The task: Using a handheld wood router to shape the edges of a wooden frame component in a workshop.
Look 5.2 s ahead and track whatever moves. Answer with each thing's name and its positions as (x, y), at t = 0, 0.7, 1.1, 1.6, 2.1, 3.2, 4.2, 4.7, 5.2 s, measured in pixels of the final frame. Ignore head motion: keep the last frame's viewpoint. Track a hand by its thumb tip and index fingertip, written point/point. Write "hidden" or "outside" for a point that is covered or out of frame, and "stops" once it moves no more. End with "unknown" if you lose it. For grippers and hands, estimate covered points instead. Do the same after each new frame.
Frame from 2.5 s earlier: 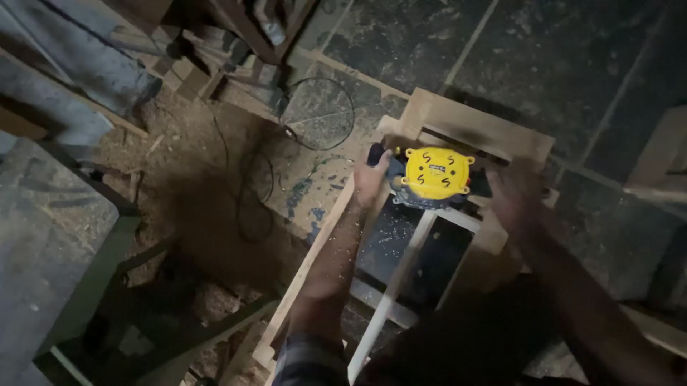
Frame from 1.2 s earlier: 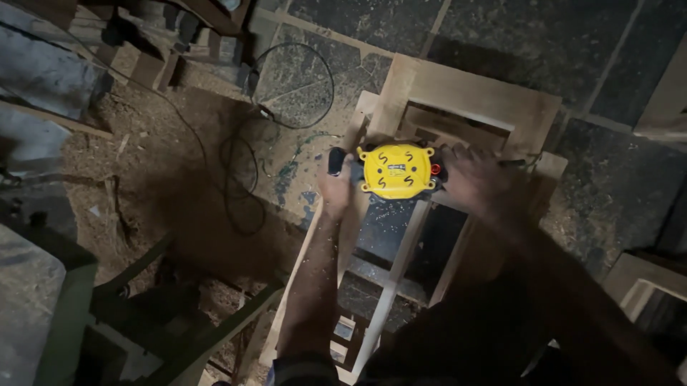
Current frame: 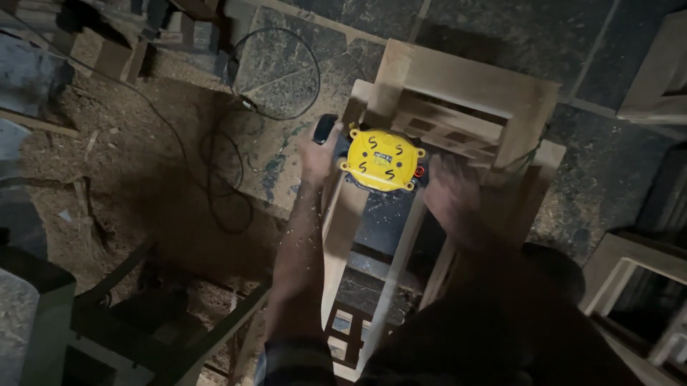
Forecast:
yellow and black wood router: (382, 161) (389, 146) (396, 125) (405, 103) (412, 81) (409, 59) (410, 70) (422, 73) (440, 77)
left hand: (340, 126)/(335, 118) (345, 110)/(339, 108) (349, 92)/(341, 91) (354, 71)/(347, 72) (359, 51)/(353, 53) (363, 29)/(356, 29) (372, 40)/(363, 36) (383, 43)/(373, 38) (399, 47)/(389, 41)
right hand: (433, 186)/(435, 156) (433, 173)/(442, 147) (429, 148)/(444, 145) (437, 139)/(454, 111) (428, 127)/(458, 93) (445, 94)/(463, 69) (475, 104)/(478, 85) (485, 111)/(491, 90) (492, 123)/(503, 98)

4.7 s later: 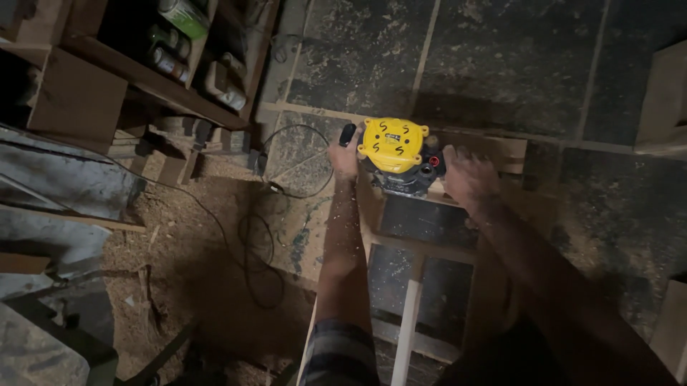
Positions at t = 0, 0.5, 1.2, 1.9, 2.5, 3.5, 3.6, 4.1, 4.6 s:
yellow and black wood router: (393, 148) (409, 149) (433, 150) (465, 151) (495, 155) (535, 159) (537, 158) (530, 155) (522, 171)
left hand: (359, 130)/(353, 127) (372, 131)/(366, 127) (393, 130)/(387, 129) (417, 129)/(410, 129) (442, 130)/(435, 131) (473, 130)/(463, 128) (473, 130)/(462, 127) (476, 129)/(456, 121) (471, 141)/(458, 130)
right hand: (450, 172)/(451, 154) (459, 181)/(465, 159) (478, 183)/(486, 156) (502, 181)/(513, 169) (522, 184)/(541, 175) (556, 205)/(575, 174) (565, 197)/(579, 174) (554, 200)/(574, 171) (559, 208)/(574, 179)

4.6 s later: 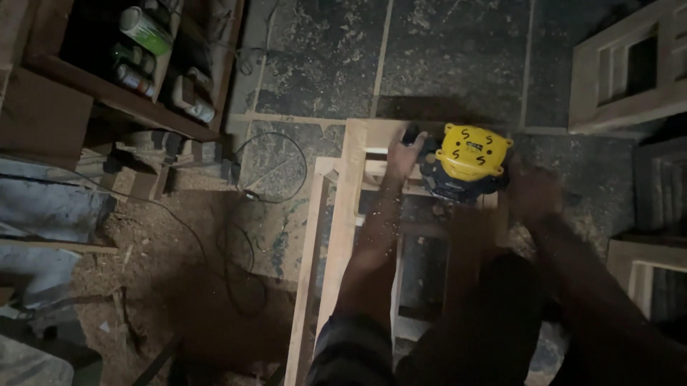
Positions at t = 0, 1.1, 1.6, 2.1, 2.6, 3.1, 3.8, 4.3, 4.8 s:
yellow and black wood router: (471, 155) (466, 215) (467, 219) (454, 222) (428, 221) (407, 221) (372, 219) (355, 218) (331, 223)
left hand: (425, 133)/(414, 124) (421, 185)/(412, 174) (420, 190)/(413, 184) (404, 195)/(396, 186) (381, 202)/(366, 190) (363, 204)/(348, 192) (336, 206)/(328, 200) (322, 206)/(319, 203) (303, 207)/(295, 213)
right hand: (506, 185)/(514, 159) (481, 245)/(512, 224) (502, 248)/(513, 219) (500, 246)/(503, 223) (474, 247)/(478, 223) (452, 237)/(457, 224) (420, 237)/(424, 209) (405, 251)/(403, 227) (390, 229)/(388, 217)

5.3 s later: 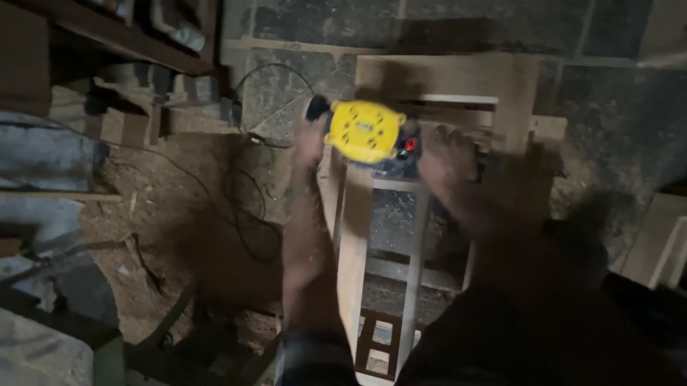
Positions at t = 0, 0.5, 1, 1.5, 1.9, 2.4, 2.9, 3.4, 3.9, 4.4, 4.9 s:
yellow and black wood router: (365, 134) (373, 87) (405, 84) (525, 87) (519, 103) (514, 177) (501, 183) (421, 204) (373, 330) (363, 333) (361, 329)
left hand: (327, 114)/(322, 103) (336, 72)/(336, 61) (361, 71)/(354, 54) (454, 67)/(451, 48) (460, 78)/(456, 60) (455, 141)/(446, 120) (448, 153)/(441, 133) (366, 184)/(361, 170) (331, 318)/(324, 305) (318, 301)/(312, 300) (318, 294)/(311, 292)
right hand: (433, 150)/(431, 140) (441, 107)/(439, 101) (462, 116)/(469, 96) (556, 112)/(573, 104) (556, 139)/(579, 111) (535, 211)/(563, 191) (540, 207)/(553, 195) (472, 234)/(479, 213) (430, 310)/(427, 298) (419, 328)/(409, 301) (415, 315)/(408, 302)

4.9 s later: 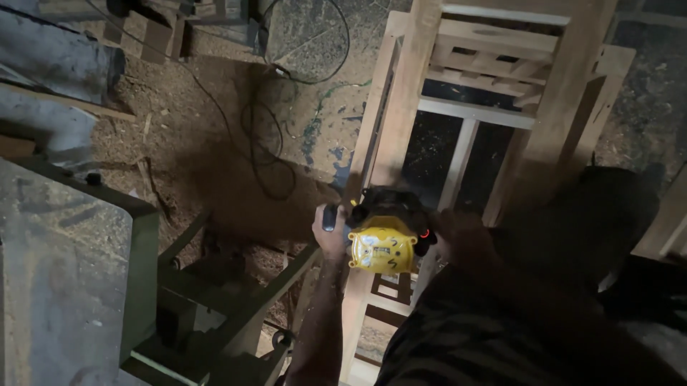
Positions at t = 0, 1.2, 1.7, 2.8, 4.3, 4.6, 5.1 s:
yellow and black wood router: (383, 243) (397, 192) (403, 162) (380, 248) (410, 133) (396, 210) (392, 215)
left hand: (342, 208)/(334, 207) (353, 161)/(349, 160) (357, 136)/(353, 131) (339, 216)/(331, 216) (362, 113)/(355, 107) (358, 170)/(349, 167) (352, 178)/(345, 179)
right hand: (439, 233)/(434, 220) (450, 190)/(451, 176) (451, 183)/(458, 147) (438, 238)/(433, 219) (463, 159)/(467, 124) (466, 200)/(458, 176) (447, 216)/(449, 195)

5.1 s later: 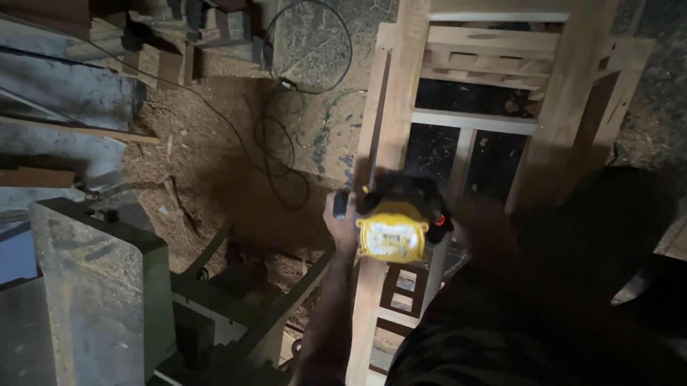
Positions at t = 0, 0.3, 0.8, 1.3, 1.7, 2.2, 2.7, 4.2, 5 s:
yellow and black wood router: (394, 232) (387, 192) (400, 145) (404, 130) (404, 121) (406, 118) (428, 115) (467, 140) (449, 197)
left hand: (353, 195)/(347, 196) (348, 164)/(343, 163) (356, 129)/(351, 126) (356, 110)/(351, 105) (357, 101)/(354, 98) (358, 101)/(354, 93) (377, 93)/(371, 91) (414, 112)/(403, 107) (402, 171)/(392, 168)
right hand: (451, 230)/(451, 209) (448, 199)/(446, 177) (460, 150)/(458, 127) (461, 146)/(463, 121) (462, 137)/(464, 113) (465, 136)/(461, 103) (483, 137)/(489, 111) (522, 164)/(531, 145) (507, 209)/(512, 188)

